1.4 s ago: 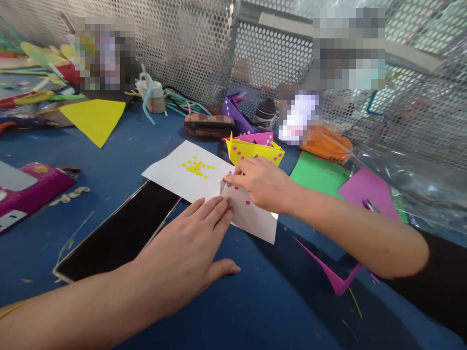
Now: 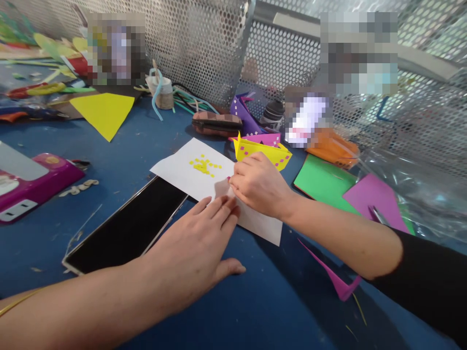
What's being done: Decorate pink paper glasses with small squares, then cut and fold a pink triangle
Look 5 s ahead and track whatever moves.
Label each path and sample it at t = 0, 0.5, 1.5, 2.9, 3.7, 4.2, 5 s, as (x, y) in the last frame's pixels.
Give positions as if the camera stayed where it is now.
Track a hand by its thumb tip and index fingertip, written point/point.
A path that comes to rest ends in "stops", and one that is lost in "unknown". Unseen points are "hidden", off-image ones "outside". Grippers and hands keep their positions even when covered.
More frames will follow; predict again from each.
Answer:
pink paper glasses: (342, 287) (342, 287) (342, 287) (342, 287) (342, 287) (342, 287) (376, 269)
left hand: (247, 266)/(240, 210) (247, 266)/(239, 210) (249, 265)/(239, 212) (236, 210)/(233, 199) unknown
right hand: (232, 183)/(236, 186) (231, 184)/(236, 187) (246, 180)/(244, 186) (270, 267)/(254, 239) outside outside outside

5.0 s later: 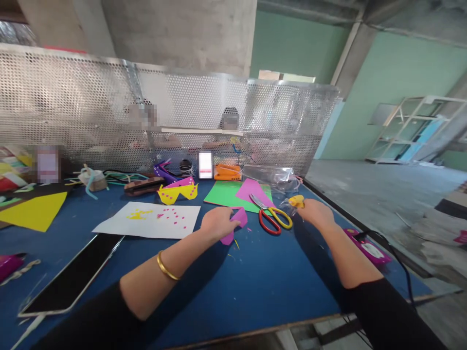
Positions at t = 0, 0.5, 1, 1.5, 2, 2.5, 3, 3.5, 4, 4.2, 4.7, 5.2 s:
pink paper glasses: (233, 225) (212, 228) (185, 234) (191, 254) (185, 253) (184, 254) (186, 248) stops
yellow hot glue gun: (296, 202) (313, 195) (237, 201) (234, 215) (231, 242) (227, 248) (226, 254) stops
left hand: (239, 221)/(234, 224) (219, 221)/(216, 229) (191, 225)/(191, 231) (196, 226)/(199, 232) (192, 223)/(197, 230) (195, 232)/(202, 225) (195, 233)/(196, 231) stops
right hand: (297, 209)/(301, 207) (305, 205)/(305, 201) (215, 206)/(222, 204) (212, 226)/(217, 220) (210, 251)/(213, 240) (208, 259)/(214, 246) (207, 266)/(216, 256) (206, 263)/(217, 255) (208, 263)/(221, 258) (208, 264)/(222, 259) (208, 262)/(223, 260) (210, 262)/(225, 261)

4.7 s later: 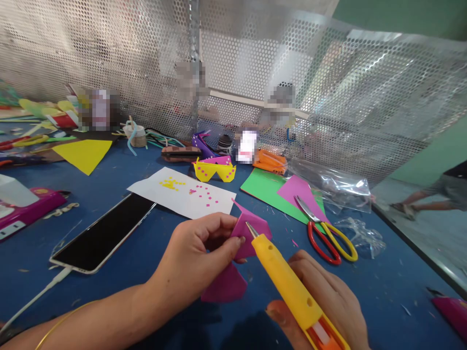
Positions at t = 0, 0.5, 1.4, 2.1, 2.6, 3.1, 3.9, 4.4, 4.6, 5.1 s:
pink paper glasses: (236, 260) (236, 260) (236, 259) (236, 261) (233, 258) (215, 240) (158, 205) (134, 187) (137, 188) (153, 196)
yellow hot glue gun: (290, 288) (290, 287) (292, 288) (320, 295) (374, 272) (364, 204) (369, 232) stops
left hand: (251, 240)/(252, 235) (248, 241)/(252, 233) (247, 239)/(251, 235) (248, 242)/(251, 234) (249, 238)/(250, 228) (229, 213)/(224, 197) (167, 178)/(169, 161) (130, 162)/(136, 145) (135, 165)/(138, 147) (156, 171)/(158, 156)
right hand: (271, 299)/(285, 295) (271, 297)/(287, 296) (273, 299)/(285, 292) (283, 320)/(291, 294) (324, 271)/(317, 245) (363, 220)/(359, 208) (282, 214)/(280, 213) (204, 209)/(204, 211) (201, 212)/(201, 213) (200, 211)/(201, 214)

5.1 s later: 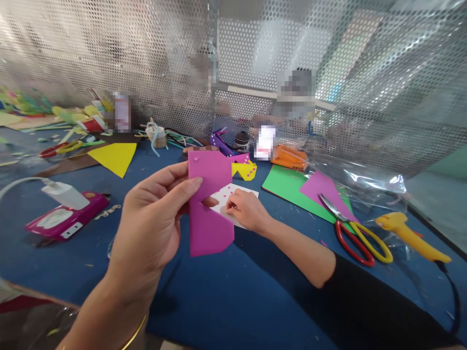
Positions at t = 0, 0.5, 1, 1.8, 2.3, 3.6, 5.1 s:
pink paper glasses: (204, 202) (240, 228) (293, 249) (294, 265) (294, 264) (293, 257) (294, 275)
small silver square: hidden (285, 202) (326, 233) (301, 237) (315, 226) (323, 226) hidden
left hand: (207, 179)/(203, 163) (254, 207)/(247, 195) (299, 230)/(300, 230) (313, 243)/(307, 243) (310, 240)/(302, 241) (302, 245)/(303, 246) (315, 248)/(308, 235)
right hand: (227, 209)/(229, 212) (288, 197)/(285, 198) (332, 226)/(327, 222) (307, 232)/(309, 230) (321, 230)/(316, 233) (324, 226)/(325, 236) unknown

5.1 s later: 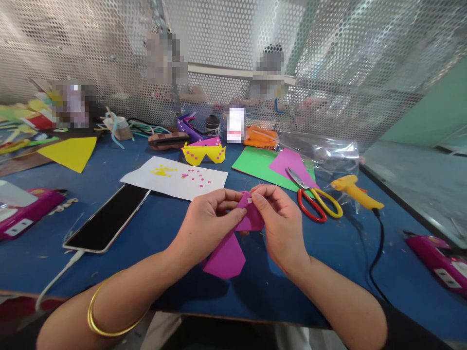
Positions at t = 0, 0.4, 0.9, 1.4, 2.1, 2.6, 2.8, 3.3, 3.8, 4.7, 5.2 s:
pink paper glasses: (233, 235) (228, 235) (226, 234) (226, 234) (228, 235) (228, 236) (228, 236) (227, 235) stops

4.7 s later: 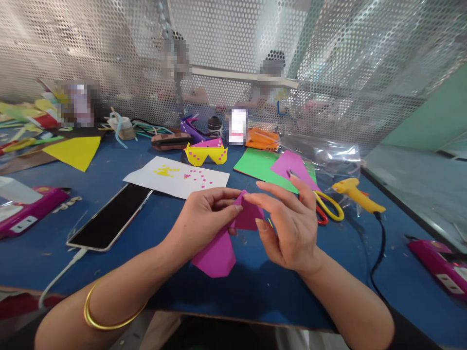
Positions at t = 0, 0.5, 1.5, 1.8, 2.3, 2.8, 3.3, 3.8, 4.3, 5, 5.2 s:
right hand: (261, 217)/(250, 201) (263, 219)/(250, 203) (265, 221)/(253, 202) (265, 222)/(253, 201) (264, 222)/(252, 202) (255, 197)/(252, 197) (255, 203)/(251, 200) (253, 204)/(250, 201) (257, 203)/(254, 197) (254, 206)/(247, 201) (252, 206)/(248, 203)

